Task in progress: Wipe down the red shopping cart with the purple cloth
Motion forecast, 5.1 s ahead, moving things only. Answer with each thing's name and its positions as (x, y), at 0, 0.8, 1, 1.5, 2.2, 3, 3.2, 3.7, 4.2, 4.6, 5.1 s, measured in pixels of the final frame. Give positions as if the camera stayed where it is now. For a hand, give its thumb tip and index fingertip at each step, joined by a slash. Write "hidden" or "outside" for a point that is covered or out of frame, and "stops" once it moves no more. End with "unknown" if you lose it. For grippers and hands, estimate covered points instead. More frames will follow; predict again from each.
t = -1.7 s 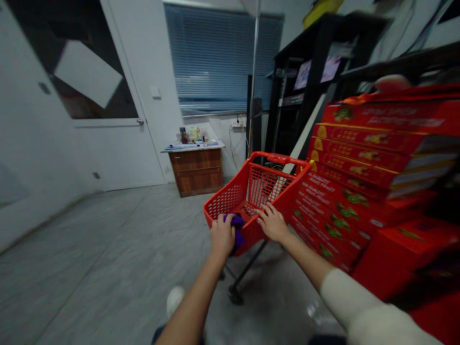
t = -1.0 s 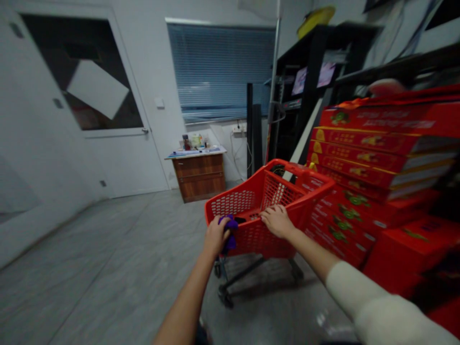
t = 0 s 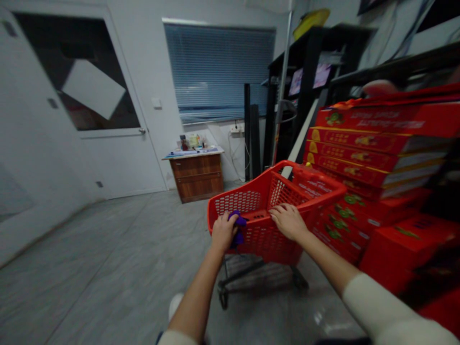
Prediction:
purple cloth: (237, 228) (247, 223) (265, 222) (273, 219) (256, 213) (254, 228) (248, 229) (244, 224) (223, 225) (224, 230) (227, 232)
left hand: (236, 226)/(237, 216) (246, 221)/(245, 212) (263, 221)/(264, 212) (268, 222)/(271, 212) (257, 220)/(262, 212) (254, 234)/(260, 230) (249, 235)/(252, 228) (243, 231)/(243, 222) (224, 228)/(219, 220) (227, 228)/(218, 223) (228, 233)/(225, 229)
right hand: (271, 215)/(268, 212) (281, 211)/(282, 215) (278, 215)/(275, 215) (287, 212)/(286, 215) (301, 208)/(297, 206) (295, 210)/(290, 207) (291, 212)/(285, 207) (270, 214)/(270, 211) (269, 221)/(272, 215) stops

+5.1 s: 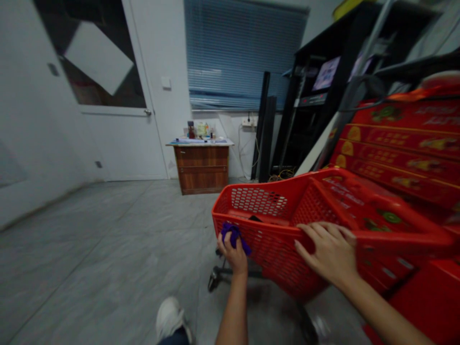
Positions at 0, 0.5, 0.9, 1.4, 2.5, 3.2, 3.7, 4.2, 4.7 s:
red shopping cart: (293, 228) (292, 228) (292, 230) (291, 229) (294, 235) (304, 237) (310, 242) (309, 252) (286, 245)
purple cloth: (235, 237) (252, 237) (270, 243) (298, 247) (324, 233) (319, 235) (339, 257) (317, 260) (233, 230)
left hand: (235, 239)/(232, 233) (257, 243)/(258, 234) (278, 251)/(285, 245) (309, 254)/(319, 249) (348, 240)/(329, 223) (340, 229)/(327, 222) (377, 250)/(354, 238) (358, 254)/(333, 232) (263, 219)/(254, 209)
right hand: (298, 236)/(300, 226) (299, 235)/(296, 227) (344, 230)/(336, 220) (343, 230)/(335, 228) (378, 234)/(355, 225) (389, 239)/(369, 211) (370, 231)/(359, 204) (345, 227)/(332, 205) (352, 220)/(335, 208)

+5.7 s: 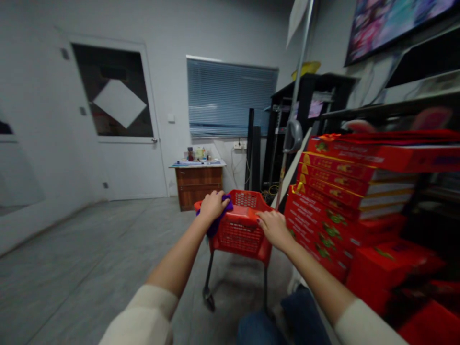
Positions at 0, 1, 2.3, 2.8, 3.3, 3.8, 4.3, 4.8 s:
red shopping cart: (240, 224) (237, 225) (229, 225) stops
purple cloth: (220, 211) (217, 213) (231, 221) (207, 222) (201, 222) (198, 237) (202, 231) (202, 238)
left hand: (233, 202)/(229, 199) (227, 204)/(223, 200) (252, 226)/(249, 219) (226, 224)/(225, 215) (215, 228)/(217, 222) (212, 241)/(218, 236) (215, 239)/(221, 233) (217, 247)/(223, 242)
right hand: (259, 218)/(255, 215) (257, 222)/(254, 219) (249, 221)/(249, 211) (236, 219)/(236, 214) (239, 219)/(238, 222) (227, 221)/(229, 223) (228, 225)/(224, 224) (232, 224)/(230, 226)

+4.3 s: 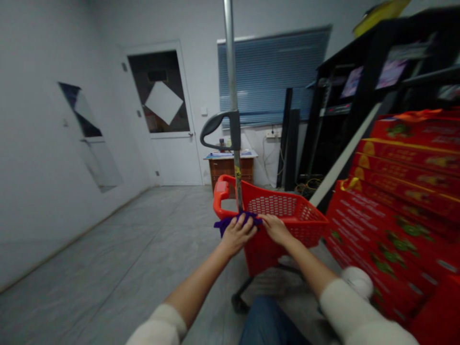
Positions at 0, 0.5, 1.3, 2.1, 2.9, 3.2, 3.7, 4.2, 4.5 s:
purple cloth: (236, 222) (236, 229) (236, 240) (234, 223) (245, 218) (245, 226) (242, 233) (240, 240) (260, 240)
left hand: (249, 232)/(255, 227) (250, 239)/(256, 235) (251, 248)/(256, 243) (249, 217)/(252, 212) (245, 225)/(250, 219) (247, 233)/(247, 223) (243, 240)/(244, 229) (240, 244)/(237, 234) (260, 248)/(268, 241)
right hand: (262, 219)/(257, 217) (265, 219)/(263, 220) (267, 220)/(265, 225) (275, 226)/(272, 225) (286, 231)/(282, 233) (288, 231)/(284, 230) (287, 232)/(282, 231) (287, 232)/(282, 231) (287, 235)/(281, 226)

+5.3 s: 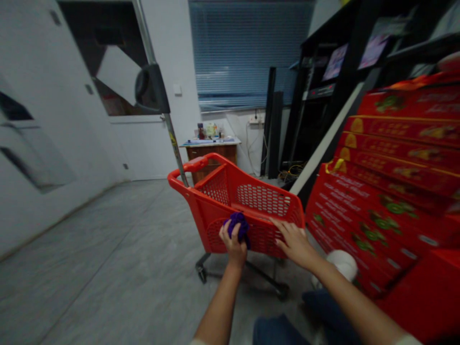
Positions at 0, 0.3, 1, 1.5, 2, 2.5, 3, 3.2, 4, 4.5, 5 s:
purple cloth: (238, 226) (244, 225) (231, 220) (246, 222) (252, 230) (258, 241) (250, 248) (250, 249) (236, 216) (226, 220) (221, 220)
left hand: (238, 235)/(241, 225) (248, 233)/(258, 226) (256, 220)/(254, 213) (264, 226)/(267, 219) (256, 236)/(263, 226) (258, 252)/(263, 244) (252, 247)/(239, 243) (247, 246)/(236, 243) (241, 223)/(242, 211) (254, 217)/(248, 214) (244, 219)/(245, 212)
right hand: (278, 239)/(270, 218) (280, 242)/(270, 221) (282, 229)/(276, 233) (289, 227)/(280, 228) (285, 231)/(277, 228) (284, 233)/(277, 229) (281, 237)/(271, 231) (281, 237)/(272, 232) (269, 239)/(261, 235) (273, 235)/(269, 228) (261, 238)/(261, 231)

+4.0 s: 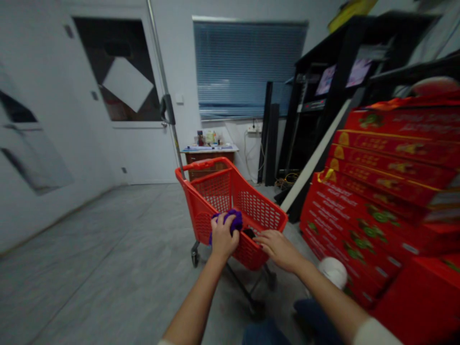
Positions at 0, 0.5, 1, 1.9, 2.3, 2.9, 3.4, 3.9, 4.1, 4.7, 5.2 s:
red shopping cart: (230, 209) (231, 208) (231, 208) (231, 206) (233, 205) (233, 206) (230, 206) (231, 208) (233, 210) (241, 209) (246, 210)
purple cloth: (230, 221) (220, 225) (216, 225) (212, 244) (206, 237) (205, 245) (206, 241) (220, 237) (216, 240) (214, 246) (206, 236)
left hand: (235, 229)/(235, 217) (247, 222)/(241, 220) (238, 225)/(239, 218) (234, 236)/(233, 231) (227, 233)/(226, 230) (228, 229)/(225, 226) (227, 230)/(225, 226) (227, 235)/(226, 228) (215, 237)/(211, 231) (199, 240)/(194, 237) (200, 233)/(195, 226)
right hand: (261, 245)/(253, 241) (265, 241)/(261, 234) (253, 244)/(254, 236) (246, 237)/(252, 234) (248, 236)/(248, 236) (236, 241)/(236, 236) (242, 235)/(241, 233) (240, 237)/(240, 234) (237, 238)/(237, 238) (239, 240)/(237, 241) (241, 240)/(237, 242)

